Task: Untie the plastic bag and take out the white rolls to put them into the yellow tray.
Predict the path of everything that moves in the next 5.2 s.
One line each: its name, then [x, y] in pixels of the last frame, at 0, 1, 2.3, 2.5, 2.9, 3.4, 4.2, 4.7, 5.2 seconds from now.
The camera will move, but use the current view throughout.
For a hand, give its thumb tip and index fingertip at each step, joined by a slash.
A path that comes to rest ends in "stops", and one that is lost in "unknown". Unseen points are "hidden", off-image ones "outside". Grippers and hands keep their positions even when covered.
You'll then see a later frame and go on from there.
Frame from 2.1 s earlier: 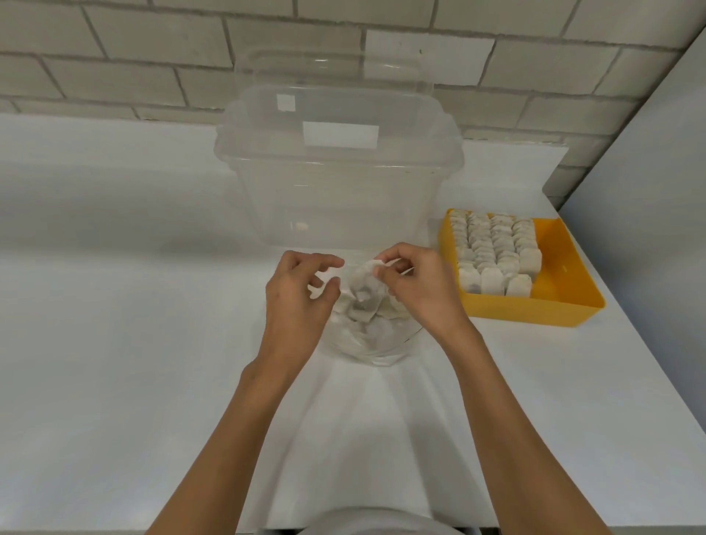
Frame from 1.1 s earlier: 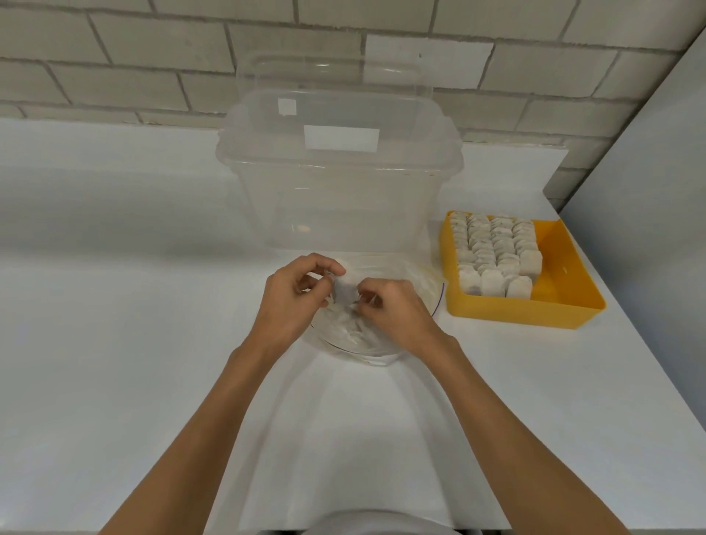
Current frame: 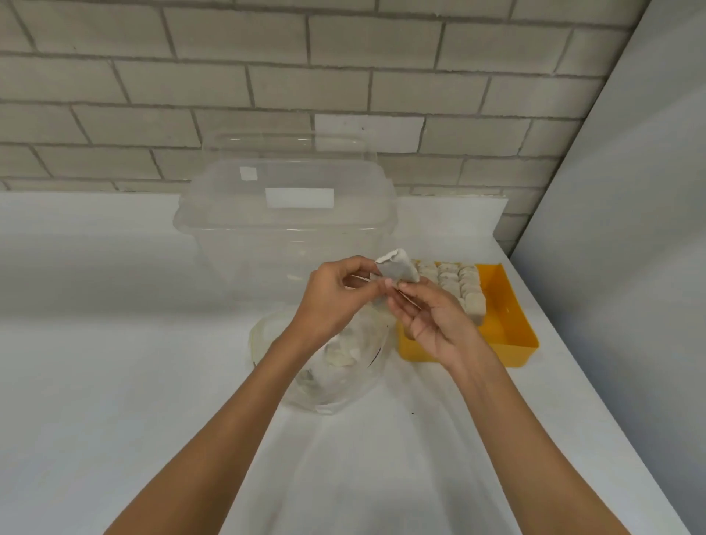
white roll: [376, 282] [461, 273] [462, 281] [469, 282] [497, 309] [480, 314] stops
white roll: [398, 267] [502, 280] [477, 311] [478, 311] hidden hidden hidden hidden hidden
left hand: [388, 280]/[386, 278] [459, 262]/[460, 262] [462, 270]/[462, 269] [466, 271]/[467, 271] [490, 300]/[492, 297] [467, 297]/[475, 299] [432, 286]/[443, 281] [285, 341]/[282, 327] [273, 354]/[276, 325]
right hand: [396, 287]/[399, 278] [503, 267]/[493, 265] [492, 299]/[483, 296] [500, 292]/[487, 288] [523, 280]/[511, 279] [509, 298]/[499, 297] [452, 290]/[440, 289] [318, 331]/[310, 335] [294, 348]/[299, 335]

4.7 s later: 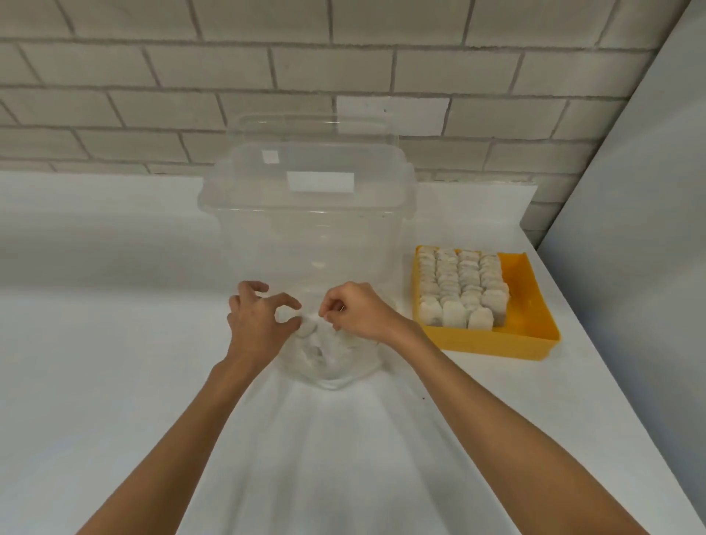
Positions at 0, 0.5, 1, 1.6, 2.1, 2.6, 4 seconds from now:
white roll: hidden hidden [322, 297] [298, 300] [287, 326] [288, 312] [475, 267]
white roll: hidden hidden hidden hidden hidden [325, 302] [505, 271]
left hand: [300, 321]/[297, 308] [288, 333]/[292, 306] [294, 292]/[300, 280] [303, 285]/[307, 288] [288, 310]/[294, 314] [285, 298]/[290, 298] [468, 261]/[472, 256]
right hand: [332, 312]/[324, 317] [309, 328]/[313, 316] [332, 304]/[327, 311] [337, 320]/[323, 315] [316, 355]/[318, 349] [337, 315]/[336, 310] [519, 258]/[510, 258]

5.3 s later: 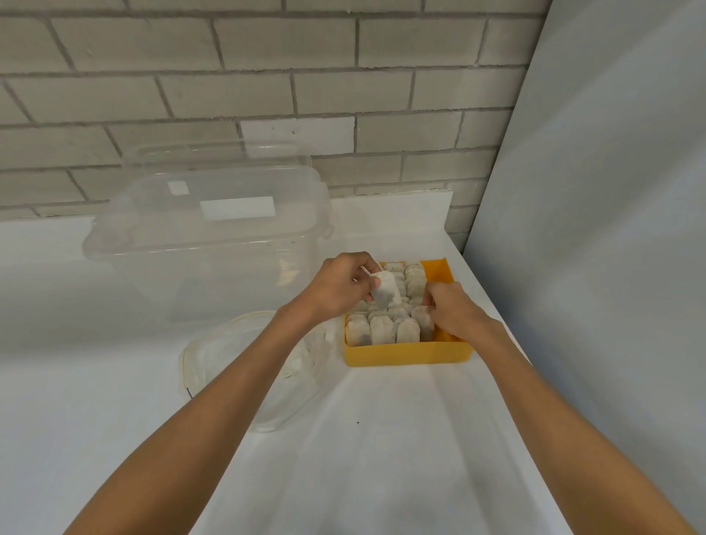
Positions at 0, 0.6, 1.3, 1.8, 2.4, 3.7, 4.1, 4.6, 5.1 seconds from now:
white roll: [385, 289] [429, 307] [425, 325] stops
white roll: hidden hidden hidden hidden hidden [255, 331] [253, 349] [232, 358] [228, 364]
left hand: [376, 278]/[378, 279] [424, 294]/[426, 294] [416, 315]/[423, 309] [417, 307]/[415, 290] [285, 328]/[289, 330] [239, 337]/[265, 350] [244, 330]/[244, 331] [228, 341]/[229, 338] [218, 348]/[228, 351]
right hand: [434, 301]/[426, 303] [460, 290]/[446, 287] [455, 297]/[442, 295] [449, 293]/[435, 291] [311, 314]/[300, 319] [255, 330]/[253, 329] [252, 348]/[251, 324] [280, 366]/[283, 360] [279, 337]/[285, 332]

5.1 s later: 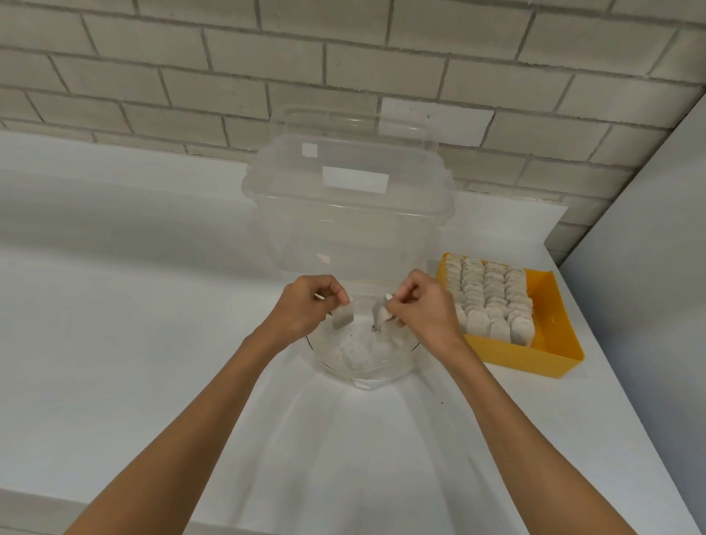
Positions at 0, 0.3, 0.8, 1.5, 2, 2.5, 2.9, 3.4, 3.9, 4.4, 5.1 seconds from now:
white roll: [342, 315] [368, 305] [446, 284] [515, 289] [505, 295] [520, 312] [551, 327] [533, 336] [534, 335] [532, 335] [528, 335]
white roll: [382, 312] [397, 299] [470, 254] [554, 289] [527, 335] [524, 335] hidden hidden hidden hidden hidden
left hand: [336, 299]/[345, 304] [383, 286]/[381, 290] [468, 269]/[460, 267] [511, 285]/[521, 280] [496, 287]/[508, 284] [513, 303]/[521, 302] [542, 316]/[552, 314] [511, 338]/[530, 340] [513, 326]/[527, 325] [402, 314]/[409, 316] [390, 322]/[383, 307]
right hand: [391, 305]/[399, 301] [413, 290]/[407, 280] [482, 235]/[474, 231] [580, 274]/[570, 277] [544, 320]/[527, 324] [534, 316]/[522, 317] [568, 306]/[544, 305] [568, 313]/[554, 312] [563, 300]/[550, 302] [434, 296]/[423, 299] [400, 337]/[389, 313]

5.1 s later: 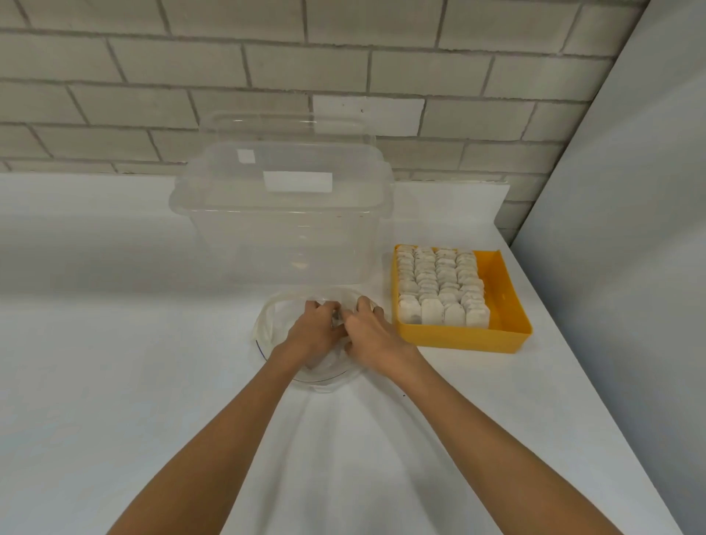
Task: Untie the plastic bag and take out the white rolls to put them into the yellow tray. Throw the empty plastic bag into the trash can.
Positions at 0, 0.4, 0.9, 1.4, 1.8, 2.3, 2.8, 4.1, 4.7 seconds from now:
clear plastic bag: [320, 338] [320, 338] [320, 338] [320, 338] [320, 338] [320, 338] [320, 338] [303, 344] [305, 328]
white roll: hidden hidden [332, 312] [361, 290] [404, 275] [489, 302] [479, 317] stops
left hand: [346, 322]/[339, 307] [330, 324]/[333, 324] [324, 311]/[320, 302] [363, 307]/[359, 297] [404, 296]/[397, 284] [452, 304]/[455, 293] [449, 308]/[451, 298] [277, 354]/[256, 306] [307, 369]/[269, 297]
right hand: [356, 336]/[345, 313] [365, 340]/[348, 296] [360, 308]/[352, 294] [361, 276]/[353, 271] [407, 257]/[400, 256] [495, 289]/[489, 292] [489, 308]/[482, 308] [359, 323]/[352, 289] [346, 319]/[331, 267]

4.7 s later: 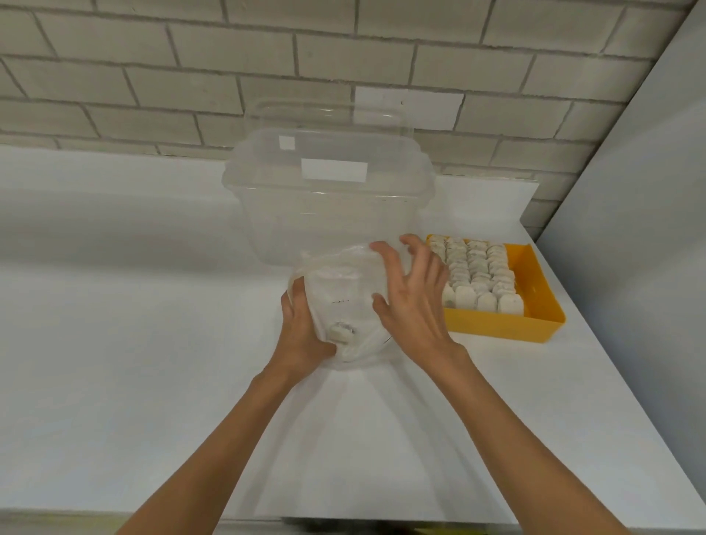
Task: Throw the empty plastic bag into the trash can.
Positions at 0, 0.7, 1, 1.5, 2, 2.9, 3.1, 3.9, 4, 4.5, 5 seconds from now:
clear plastic bag: [347, 306] [349, 312] [355, 294] [355, 294] [355, 294] [355, 294] [355, 294] [355, 294] [355, 294] [355, 294] [359, 316]
yellow tray: [492, 292] [492, 292] [492, 292] [492, 292] [492, 292] [492, 292] [492, 292] [481, 241] [482, 236] [502, 230] [483, 236]
white roll: [342, 333] [357, 309] [374, 274] [471, 257] [516, 287] [490, 301] [497, 299] hidden hidden hidden hidden
left hand: [348, 345]/[313, 275] [336, 324]/[337, 284] [386, 286]/[381, 267] [477, 272]/[469, 270] [476, 288]/[489, 288] [469, 296]/[479, 294] [488, 318]/[487, 308] [458, 257]/[460, 255] [456, 252]/[460, 250] [430, 238]/[438, 217] [388, 305]/[351, 275]
right hand: [388, 299]/[379, 247] [369, 297]/[360, 299] [387, 264]/[380, 264] [482, 247]/[474, 245] [528, 276]/[519, 277] [499, 290]/[493, 286] [506, 302]/[502, 297] [506, 265]/[494, 264] [504, 259]/[491, 257] [476, 255]/[464, 245] [373, 306]/[358, 281]

